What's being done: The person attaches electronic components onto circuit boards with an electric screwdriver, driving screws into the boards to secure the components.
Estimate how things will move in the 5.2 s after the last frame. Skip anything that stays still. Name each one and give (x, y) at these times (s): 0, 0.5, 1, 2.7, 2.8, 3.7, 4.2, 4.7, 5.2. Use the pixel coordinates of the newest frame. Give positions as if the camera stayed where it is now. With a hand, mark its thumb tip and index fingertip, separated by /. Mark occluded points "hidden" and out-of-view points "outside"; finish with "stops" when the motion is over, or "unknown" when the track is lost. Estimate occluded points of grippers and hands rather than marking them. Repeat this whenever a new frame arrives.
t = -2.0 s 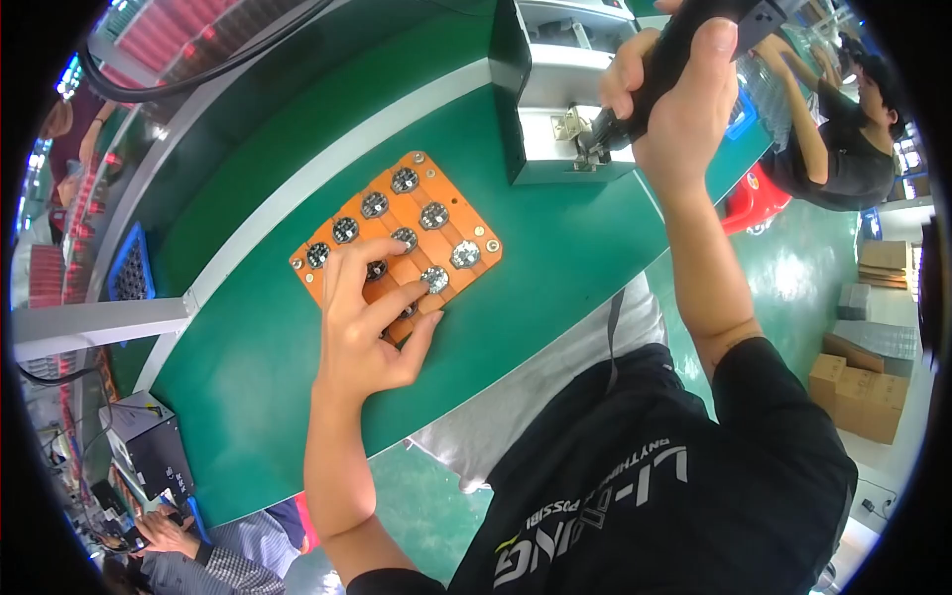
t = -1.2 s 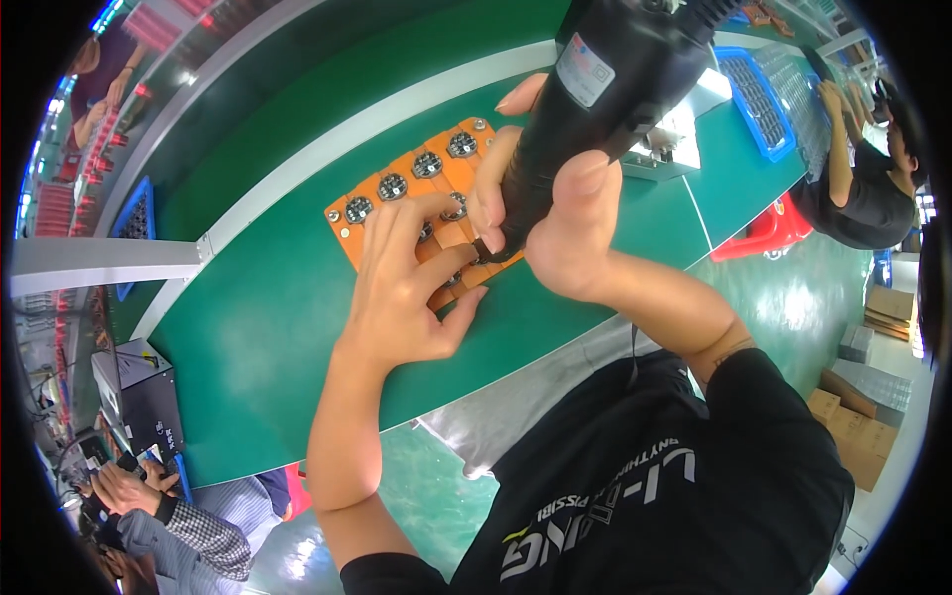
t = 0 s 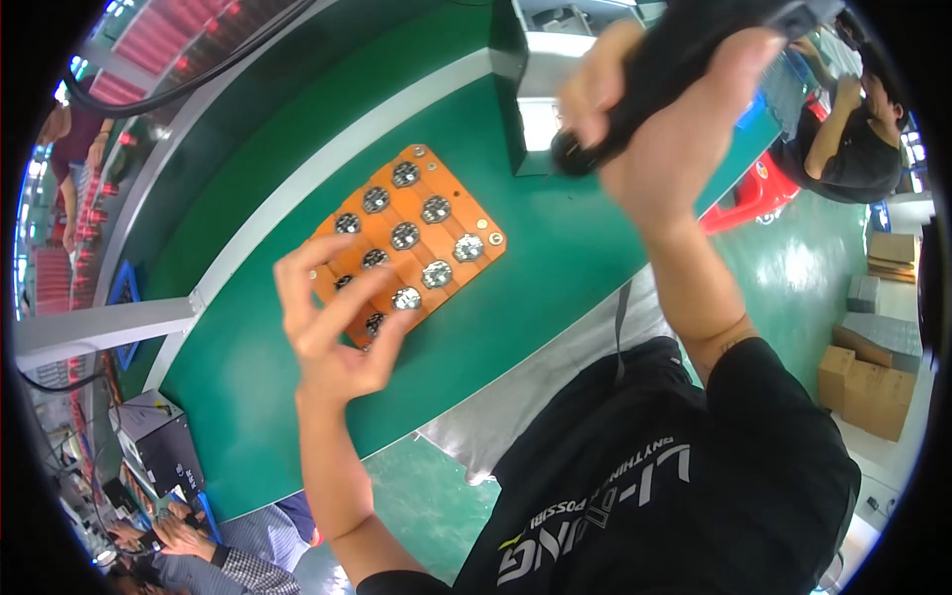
black electric screwdriver: (677, 67) (687, 52) (417, 167) (693, 50) (677, 60) (397, 204) (334, 204) (723, 42) (647, 64)
left hand: (400, 313)/(388, 274) (350, 280)/(314, 215) (397, 302)/(319, 220) (392, 301)/(325, 217) (392, 301)/(324, 216) (398, 300)/(334, 214) (403, 301)/(344, 225) (387, 303)/(328, 216) (367, 315)/(314, 219)
right hand: (743, 34)/(596, 43) (765, 48)/(728, 13) (442, 232)/(363, 146) (773, 48)/(697, 14) (764, 52)/(616, 14) (386, 280)/(344, 195) (320, 316)/(300, 242) (792, 39)/outside (711, 35)/(597, 21)

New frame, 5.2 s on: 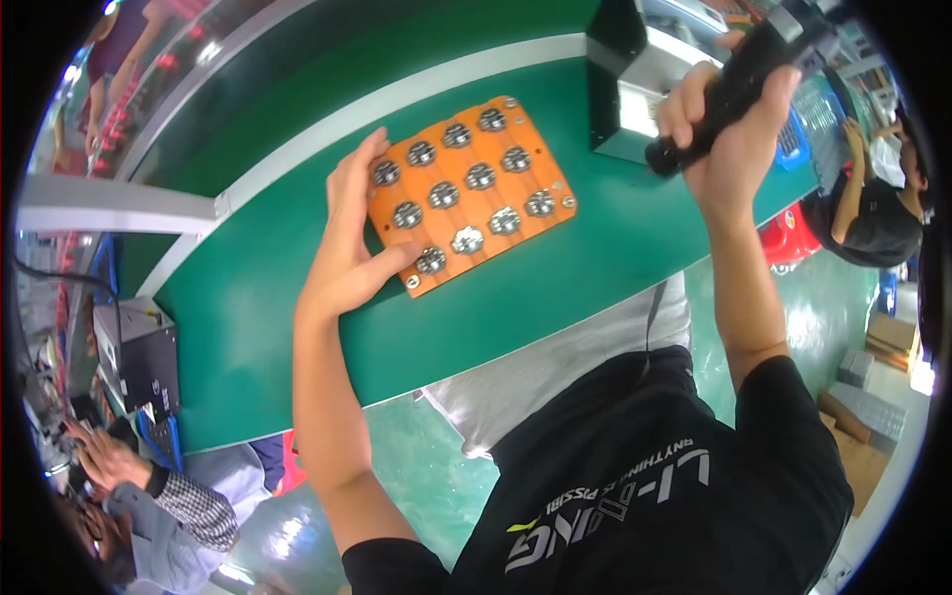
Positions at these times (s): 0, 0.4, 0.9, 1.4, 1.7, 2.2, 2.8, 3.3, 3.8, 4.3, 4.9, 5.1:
black electric screwdriver: (741, 82) (509, 106) (459, 128) (402, 127) (363, 156) (792, 79) (651, 81) (460, 113) (389, 109) (636, 47) (752, 72) (763, 79)
left hand: (412, 248)/(384, 136) (416, 256)/(391, 140) (417, 254)/(396, 138) (420, 275)/(414, 172) (420, 275)/(422, 186) (409, 257)/(415, 149) (417, 259)/(414, 149) (420, 256)/(414, 149) (416, 265)/(413, 182) (413, 199)/(395, 129) (443, 126)/(435, 103) (459, 146)/(440, 114)
right hand: (795, 76)/(707, 36) (572, 138)/(445, 91) (474, 187)/(399, 125) (358, 264)/(346, 179) (343, 272)/(352, 151) (849, 121)/(823, 62) (717, 75)/(564, 43) (455, 146)/(406, 95) (347, 191)/(363, 145) outside (824, 97)/(757, 55) (836, 164)/(804, 103)

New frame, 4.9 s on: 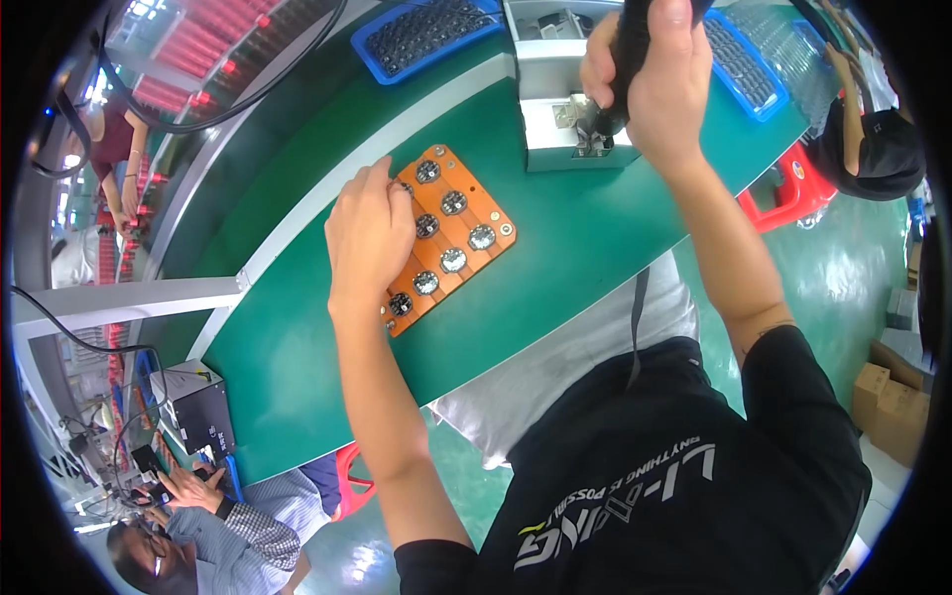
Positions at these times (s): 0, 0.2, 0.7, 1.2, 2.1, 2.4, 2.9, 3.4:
black electric screwdriver: (632, 42) (631, 48) (463, 86) (459, 86) (403, 120) (475, 73) (663, 17) (499, 58)
left hand: (392, 185)/(386, 163) (409, 199)/(393, 172) (450, 220)/(397, 164) (453, 224)/(401, 176) (447, 224)/(423, 195) (453, 227)/(412, 180) stops
right hand: (727, 30)/(636, 18) (765, 109)/(679, 54) (461, 97)/(423, 93) (450, 118)/(417, 108) (385, 196)/(380, 154) (455, 105)/(440, 87) (709, 12)/outside (512, 80)/(449, 66)

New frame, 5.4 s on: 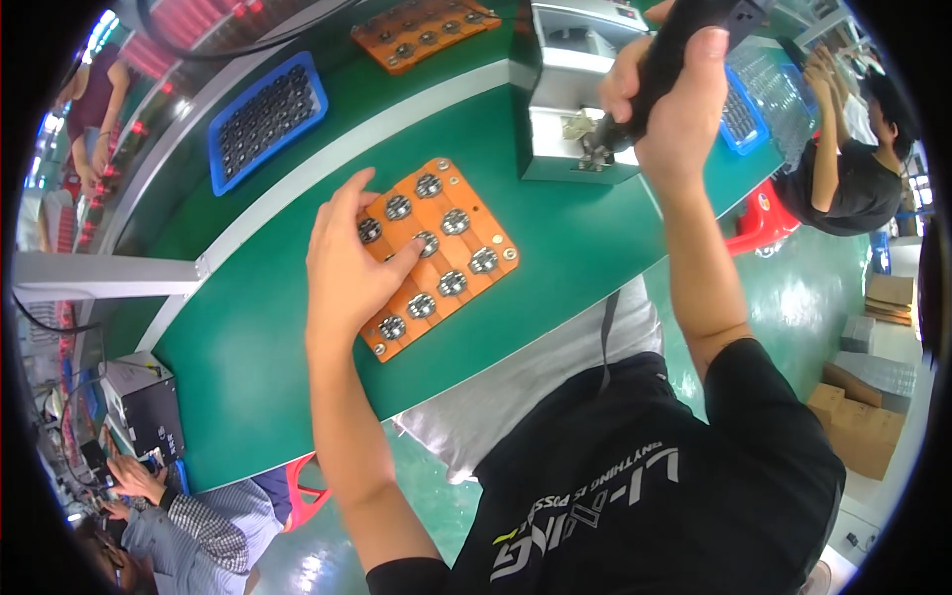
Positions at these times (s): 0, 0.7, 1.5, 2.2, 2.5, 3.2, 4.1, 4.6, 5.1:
black electric screwdriver: (677, 52) (451, 103) (356, 137) (681, 50) (629, 57) (440, 101) (514, 94) (470, 95) (486, 91)
orange fixture tray of round circuit boards: (425, 30) (425, 30) (425, 30) (425, 30) (425, 30) (425, 30) (425, 30) (301, 82) (287, 131)
left hand: (408, 245)/(368, 178) (407, 249)/(370, 187) (402, 243)/(384, 212) (409, 247)/(371, 189) (410, 246)/(372, 189) (413, 245)/(373, 188) (249, 159)/(265, 168) (227, 161)/(240, 171) (242, 183)/(252, 209)
right hand: (737, 61)/(674, 32) (462, 125)/(402, 113) (339, 216)/(336, 170) (725, 51)/(651, 13) (670, 37)/(586, 23) (441, 147)/(395, 97) (527, 118)/(456, 84) (467, 122)/(435, 100) (488, 104)/(441, 94)

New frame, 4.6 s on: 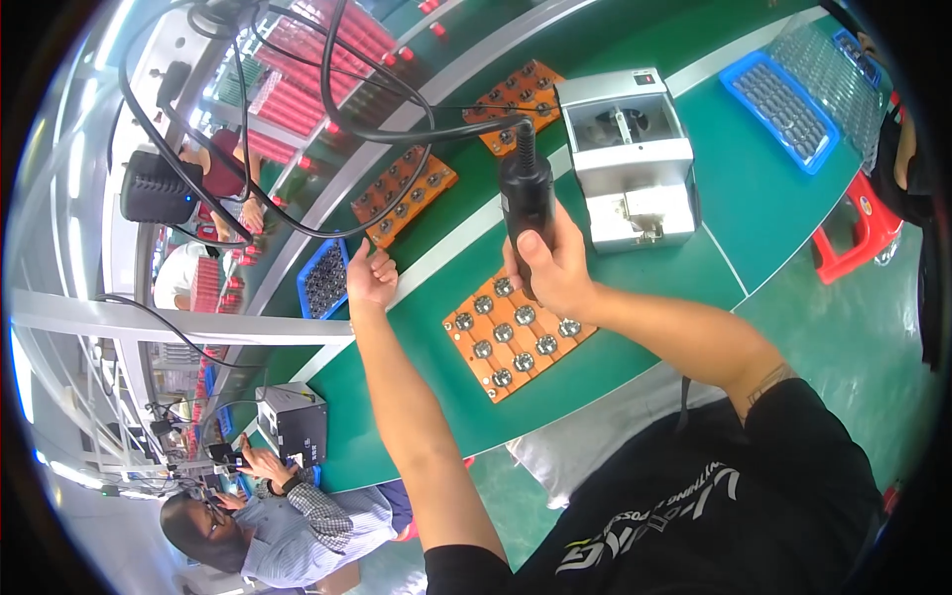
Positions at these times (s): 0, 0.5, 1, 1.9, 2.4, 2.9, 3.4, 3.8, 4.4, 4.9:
black electric screwdriver: (527, 201) (538, 195) (676, 110) (598, 184) (455, 268) (439, 282) (422, 283) (542, 209) (664, 126) (467, 269)
orange fixture tray of round circuit boards: (405, 195) (405, 234) (388, 346) (385, 357) stops
left hand: (365, 239)/(378, 247) (380, 259)/(392, 279) (374, 386)/(388, 404) outside unknown
right hand: (519, 234)/(506, 204) (532, 217)/(511, 196) (699, 103)/(632, 78) (626, 184)/(548, 155) (455, 296)/(440, 253) (429, 332)/(431, 278) (418, 341)/(421, 303) (570, 236)/(501, 156) (692, 114)/(632, 99) (469, 312)/(453, 244)

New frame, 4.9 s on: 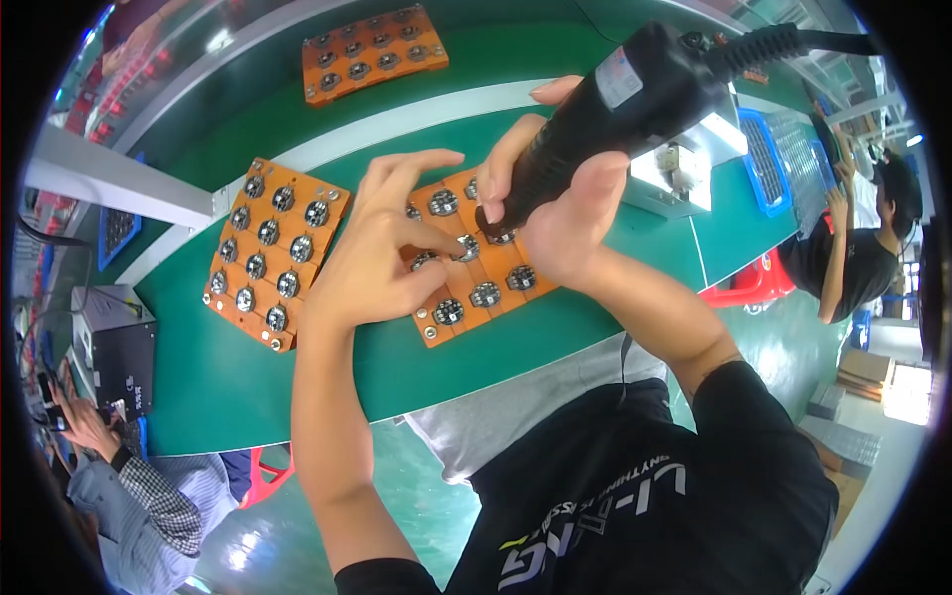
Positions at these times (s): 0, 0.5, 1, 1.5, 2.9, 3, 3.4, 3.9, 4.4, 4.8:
black electric screwdriver: (602, 122) (580, 130) (487, 92) (773, 124) (554, 125) (552, 124) (482, 114) (776, 139) (776, 132) (656, 133)
left hand: (433, 266)/(456, 247) (439, 264)/(453, 249) (436, 266)/(456, 251) (410, 232)/(429, 212) (447, 252)/(459, 162) (447, 253)/(459, 164) (439, 259)/(453, 184) (433, 255)/(468, 181) (433, 256)/(460, 175) (440, 254)/(465, 172)
right hand: (643, 175)/(535, 90) (628, 176)/(523, 94) (483, 150)/(434, 116) (821, 147)/(739, 63) (592, 178)/(479, 108) (583, 183)/(474, 112) (472, 186)/(418, 143) (822, 185)/(735, 76) (812, 136)/(757, 91) (710, 176)/(589, 78)

